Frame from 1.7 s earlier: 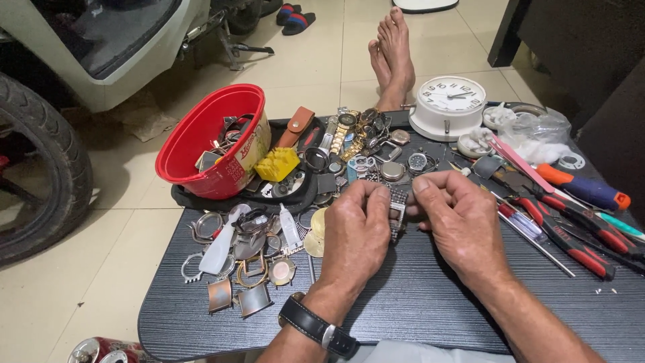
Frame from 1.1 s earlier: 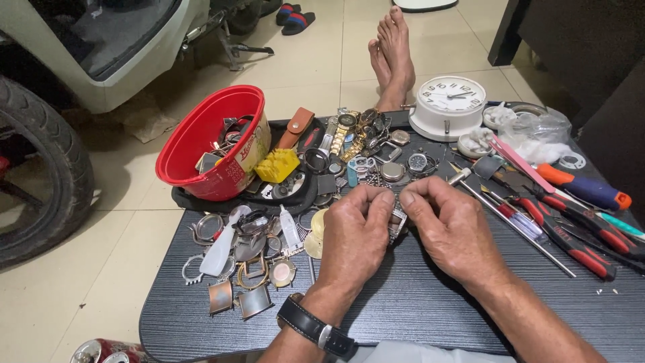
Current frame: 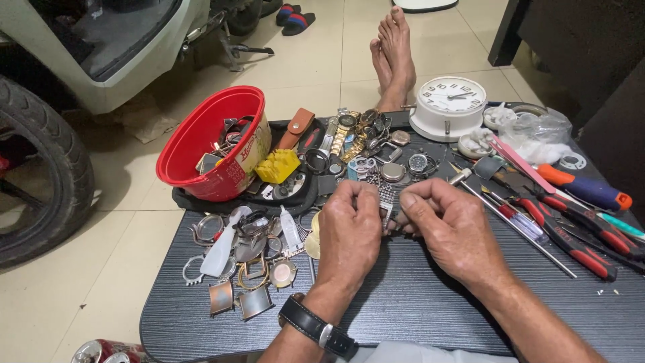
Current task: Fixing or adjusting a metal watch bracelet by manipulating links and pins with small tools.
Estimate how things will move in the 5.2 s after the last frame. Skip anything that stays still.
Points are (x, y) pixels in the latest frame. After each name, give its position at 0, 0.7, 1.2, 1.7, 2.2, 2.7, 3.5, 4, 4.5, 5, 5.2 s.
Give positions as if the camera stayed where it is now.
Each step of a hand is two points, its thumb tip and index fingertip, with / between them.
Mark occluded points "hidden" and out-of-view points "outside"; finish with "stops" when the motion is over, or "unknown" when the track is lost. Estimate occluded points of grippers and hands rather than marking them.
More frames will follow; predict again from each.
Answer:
right hand: (405, 200)/(399, 200) (405, 197)/(401, 200) (404, 198)/(400, 202) (398, 205)/(392, 209) (401, 208)/(395, 204) (412, 201)/(417, 178) (394, 215)/(397, 215) (402, 197)/(403, 201) (404, 194)/(405, 199) (398, 201)/(400, 204) (397, 206)/(400, 208)

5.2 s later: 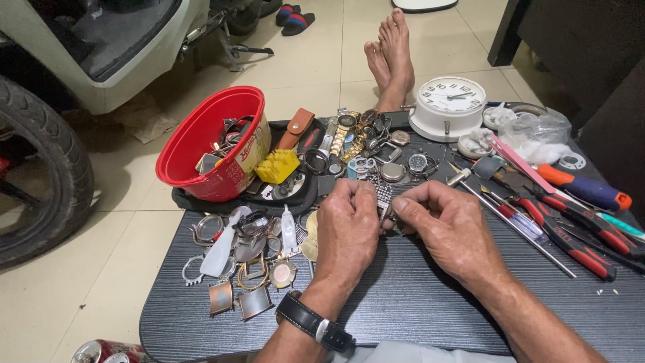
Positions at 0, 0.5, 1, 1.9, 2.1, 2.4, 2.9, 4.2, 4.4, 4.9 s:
silver watch with metal link bracelet: (384, 204) (383, 204) (381, 202) (389, 206) (393, 206) (399, 207) (390, 206) (404, 220) stops
small watchmaker's hammer with steel handle: (514, 224) (514, 224) (514, 224) (514, 224) (514, 224) (514, 224) (514, 224) (472, 168) (443, 186) (432, 209)
left hand: (366, 193)/(379, 198) (364, 191)/(375, 200) (362, 192)/(376, 198) (381, 193)/(399, 208) (396, 195)/(408, 218) (394, 198)/(404, 216) (397, 208)/(410, 207) (416, 225)/(411, 227) (414, 224)/(411, 217) (413, 226)/(409, 216)
right hand: (397, 206)/(400, 208) (397, 206)/(391, 212) (403, 202)/(393, 206) (395, 199)/(389, 187) (405, 196)/(398, 196) (407, 193)/(397, 199) (412, 192)/(403, 199) (483, 180)/(491, 186) (458, 198)/(462, 199) (449, 219)/(455, 224)

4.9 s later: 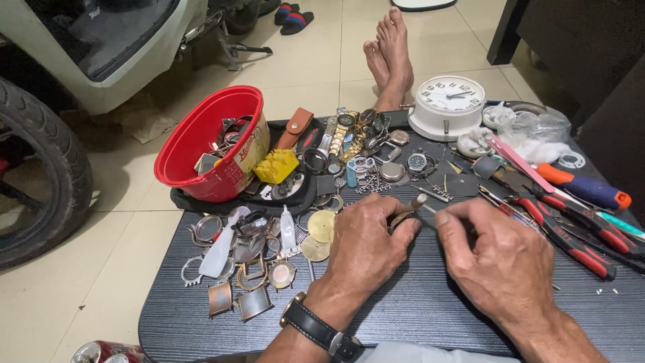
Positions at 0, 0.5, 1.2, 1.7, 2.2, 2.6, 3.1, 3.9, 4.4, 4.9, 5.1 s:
small watchmaker's hammer with steel handle: (431, 210) (437, 206) (435, 207) (435, 210) (467, 208) (539, 260) stops
left hand: (413, 227)/(408, 217) (413, 228)/(404, 227) (413, 228)/(405, 226) (409, 222)/(398, 228) (409, 211)/(405, 207) (415, 219)/(415, 212) (417, 216)/(406, 218) (397, 201)/(401, 208) (399, 202)/(405, 208) (389, 200)/(401, 213) (390, 202)/(400, 214)
right hand: (448, 219)/(454, 225) (454, 217)/(456, 221) (453, 217)/(454, 219) (452, 221)/(452, 221) (482, 214)/(480, 210) (426, 209)/(418, 207) (436, 210)/(427, 202) (451, 203)/(457, 202) (446, 194)/(454, 196) (415, 206)/(409, 192) (413, 207)/(408, 194)

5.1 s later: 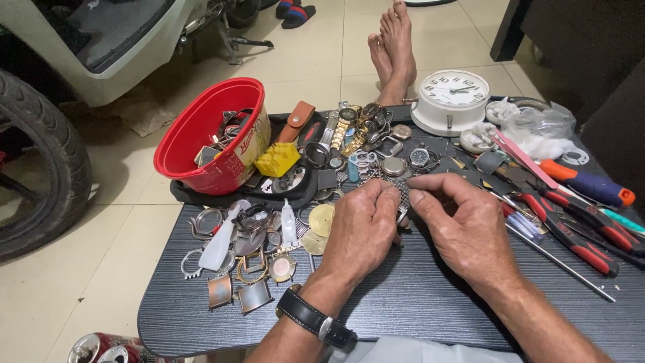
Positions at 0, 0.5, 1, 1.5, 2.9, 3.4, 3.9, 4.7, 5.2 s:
silver watch with metal link bracelet: (402, 206) (399, 220) (361, 196) (362, 196) (366, 196) (385, 197) (389, 199) stops
left hand: (392, 195)/(402, 207) (391, 194)/(395, 205) (341, 176)/(356, 180) (342, 176)/(356, 179) (348, 174)/(360, 178) (370, 183)/(383, 189) (376, 184)/(388, 195) (375, 184)/(388, 196) (378, 188)/(389, 201)
right hand: (415, 201)/(411, 188) (414, 204)/(414, 187) (409, 204)/(399, 196) (400, 206)/(397, 204) (408, 205)/(405, 215) (417, 198)/(413, 185) (409, 204)/(417, 183) (407, 205)/(421, 185) (406, 209)/(421, 183)

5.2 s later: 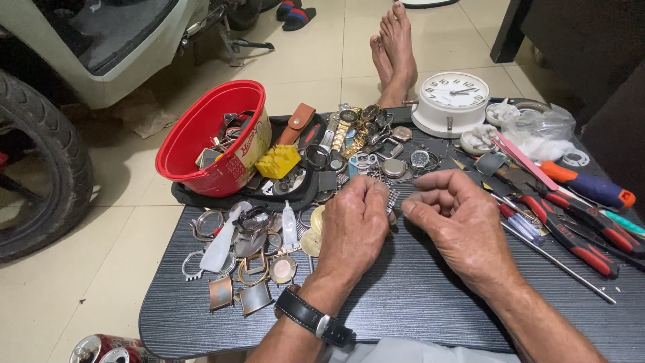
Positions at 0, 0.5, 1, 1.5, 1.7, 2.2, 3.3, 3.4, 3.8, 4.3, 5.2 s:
silver watch with metal link bracelet: (391, 202) (392, 204) (396, 208) (392, 209) (399, 214) (405, 217) (403, 218) (405, 217) (396, 204) (389, 208) (414, 205)
small watchmaker's hammer with steel handle: (544, 254) (544, 254) (544, 254) (585, 280) (478, 208) (446, 187) (435, 201) (440, 197) (461, 186) (449, 200) (525, 239)
left hand: (377, 188)/(389, 201) (382, 192)/(393, 208) (412, 205)/(421, 211) (402, 210)/(399, 221) (408, 217)/(401, 227) (411, 222)/(408, 226) (411, 222)/(412, 219) (412, 222)/(411, 222) (408, 204)/(405, 207) (406, 195)/(407, 203) (407, 203)/(410, 198)
right hand: (405, 209)/(420, 183) (408, 202)/(407, 188) (417, 189)/(412, 190) (468, 201)/(485, 192) (484, 210)/(492, 220) (452, 199)/(454, 198) (447, 212)/(447, 213) (451, 208)/(449, 209) (472, 193)/(476, 192) (454, 198)/(453, 194) (434, 194)/(436, 177)

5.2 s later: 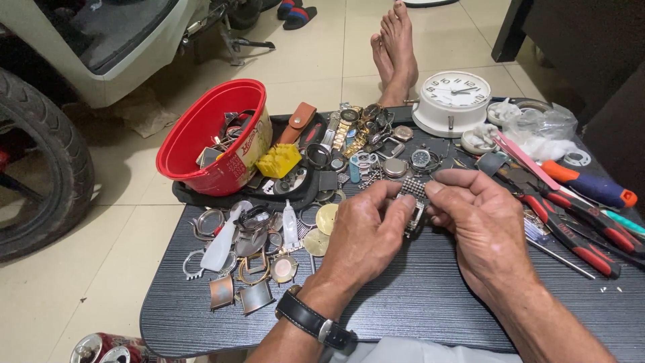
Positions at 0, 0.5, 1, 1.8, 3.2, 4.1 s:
silver watch with metal link bracelet: (414, 205) (351, 189) (335, 181) (343, 183) (392, 196) (398, 199)
left hand: (407, 203)/(411, 198) (330, 173)/(346, 182) (316, 166)/(336, 178) (325, 169)/(343, 177) (380, 184)/(392, 195) (386, 190)/(400, 196)
right hand: (434, 194)/(436, 177) (396, 207)/(395, 197) (372, 206)/(363, 193) (389, 217)/(380, 213) (416, 181)/(410, 171) (408, 191)/(403, 179)

